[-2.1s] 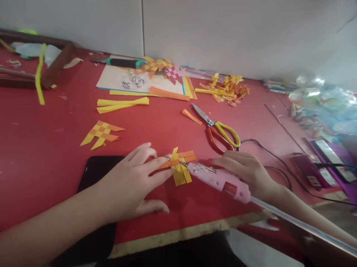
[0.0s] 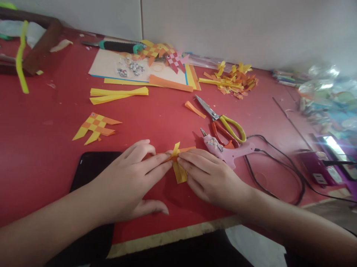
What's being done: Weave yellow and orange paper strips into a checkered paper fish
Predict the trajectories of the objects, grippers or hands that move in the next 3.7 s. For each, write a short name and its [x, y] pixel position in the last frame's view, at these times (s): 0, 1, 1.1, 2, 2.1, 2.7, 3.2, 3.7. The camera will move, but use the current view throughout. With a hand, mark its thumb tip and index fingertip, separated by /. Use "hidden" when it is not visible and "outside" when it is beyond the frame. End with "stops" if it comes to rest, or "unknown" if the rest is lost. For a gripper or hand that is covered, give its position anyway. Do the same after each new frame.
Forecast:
pink hot glue gun: [225, 153] [225, 153] [225, 153] [246, 161] [233, 173] [216, 180] stops
left hand: [167, 206]/[174, 160] [168, 198]/[173, 161] [170, 200]/[173, 161] [170, 205]/[170, 164] stops
right hand: [188, 172]/[176, 162] [189, 176]/[175, 165] [192, 178]/[175, 165] [238, 158]/[231, 144] [228, 167]/[221, 158] [215, 168]/[209, 167] stops

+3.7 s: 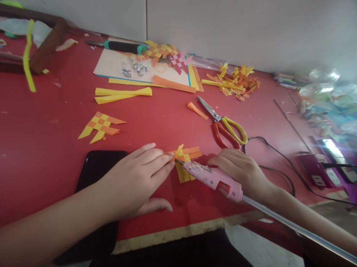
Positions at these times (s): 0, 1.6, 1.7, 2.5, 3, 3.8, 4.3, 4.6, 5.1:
pink hot glue gun: [217, 179] [218, 174] [217, 172] [206, 156] [237, 133] [220, 135] stops
left hand: [173, 205]/[174, 164] [170, 211]/[173, 163] [171, 213]/[174, 164] [171, 213]/[174, 162] [171, 214]/[173, 163] [172, 215]/[173, 164] [173, 214]/[174, 162] [174, 215]/[174, 163] [177, 217]/[172, 165]
right hand: [215, 167]/[211, 169] [219, 171]/[217, 171] [219, 168]/[218, 170] [218, 157]/[225, 157] [241, 127]/[236, 126] [186, 158]/[180, 143] [190, 163]/[177, 164] [187, 168]/[175, 165] [186, 180]/[178, 159]

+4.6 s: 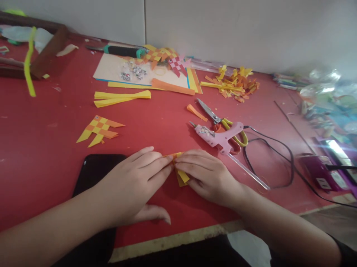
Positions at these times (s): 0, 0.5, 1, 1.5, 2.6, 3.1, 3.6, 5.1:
left hand: [173, 222]/[173, 166] [175, 223]/[171, 169] [175, 226]/[177, 168] [173, 227]/[178, 169] [171, 213]/[172, 168] [177, 220]/[175, 169] [177, 206]/[172, 173] [174, 185]/[173, 172]
right hand: [186, 172]/[174, 169] [185, 184]/[176, 163] [191, 163]/[177, 159] [188, 167]/[177, 162] [190, 167]/[186, 166] [182, 170]/[185, 169] [180, 173]/[179, 164] [182, 161]/[180, 159]

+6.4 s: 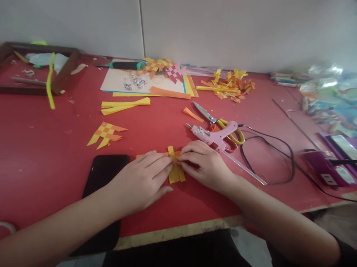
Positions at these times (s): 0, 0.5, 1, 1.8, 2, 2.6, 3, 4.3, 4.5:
folded orange paper strip: [193, 115] [193, 115] [196, 117] [178, 155] [168, 163] [172, 161] [170, 154] [164, 158] [162, 155]
left hand: [172, 185]/[172, 166] [172, 184]/[172, 165] [171, 187]/[176, 165] [158, 162]/[163, 158] [163, 167]/[164, 157] [162, 162]/[160, 156] [156, 155]/[150, 151] [160, 172]/[149, 168] [160, 169]/[153, 158]
right hand: [183, 160]/[180, 163] [183, 166]/[182, 170] [199, 124]/[195, 126] [175, 161]/[174, 161] [172, 167]/[164, 170] [172, 169]/[168, 144] [178, 161]/[178, 146] [177, 157]/[178, 158] [181, 153]/[178, 153]

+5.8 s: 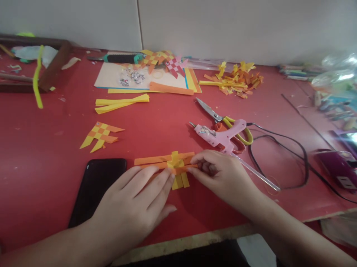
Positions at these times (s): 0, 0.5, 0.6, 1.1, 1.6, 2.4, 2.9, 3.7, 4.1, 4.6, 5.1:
pink hot glue gun: [220, 137] [220, 137] [220, 137] [220, 137] [220, 137] [220, 137] [220, 137] [220, 137] [221, 137] [246, 155] [219, 167]
left hand: [173, 199]/[175, 179] [173, 197]/[171, 177] [172, 198]/[171, 175] [172, 199]/[170, 172] [173, 199]/[171, 172] [178, 207]/[172, 174] [177, 205]/[172, 174] [181, 217]/[173, 174] stops
right hand: [191, 166]/[193, 168] [196, 169]/[187, 167] [195, 168]/[187, 167] [196, 170]/[180, 166] [196, 170]/[181, 168] [199, 166]/[183, 168] [199, 165]/[184, 167] [215, 160]/[202, 156] [239, 137]/[222, 124] [240, 159]/[228, 154] [221, 166]/[227, 169]

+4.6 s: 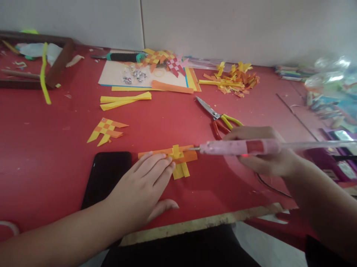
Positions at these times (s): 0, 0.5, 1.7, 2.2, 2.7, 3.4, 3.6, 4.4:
pink hot glue gun: [241, 148] [216, 159] [208, 151] [221, 121] [209, 128] stops
right hand: [235, 151]/[225, 147] [219, 158]/[224, 161] [216, 152]/[229, 152] [227, 123]/[224, 115] [190, 145]/[182, 132] [179, 152]/[176, 152] [179, 153]/[174, 149] [186, 165]/[176, 164]

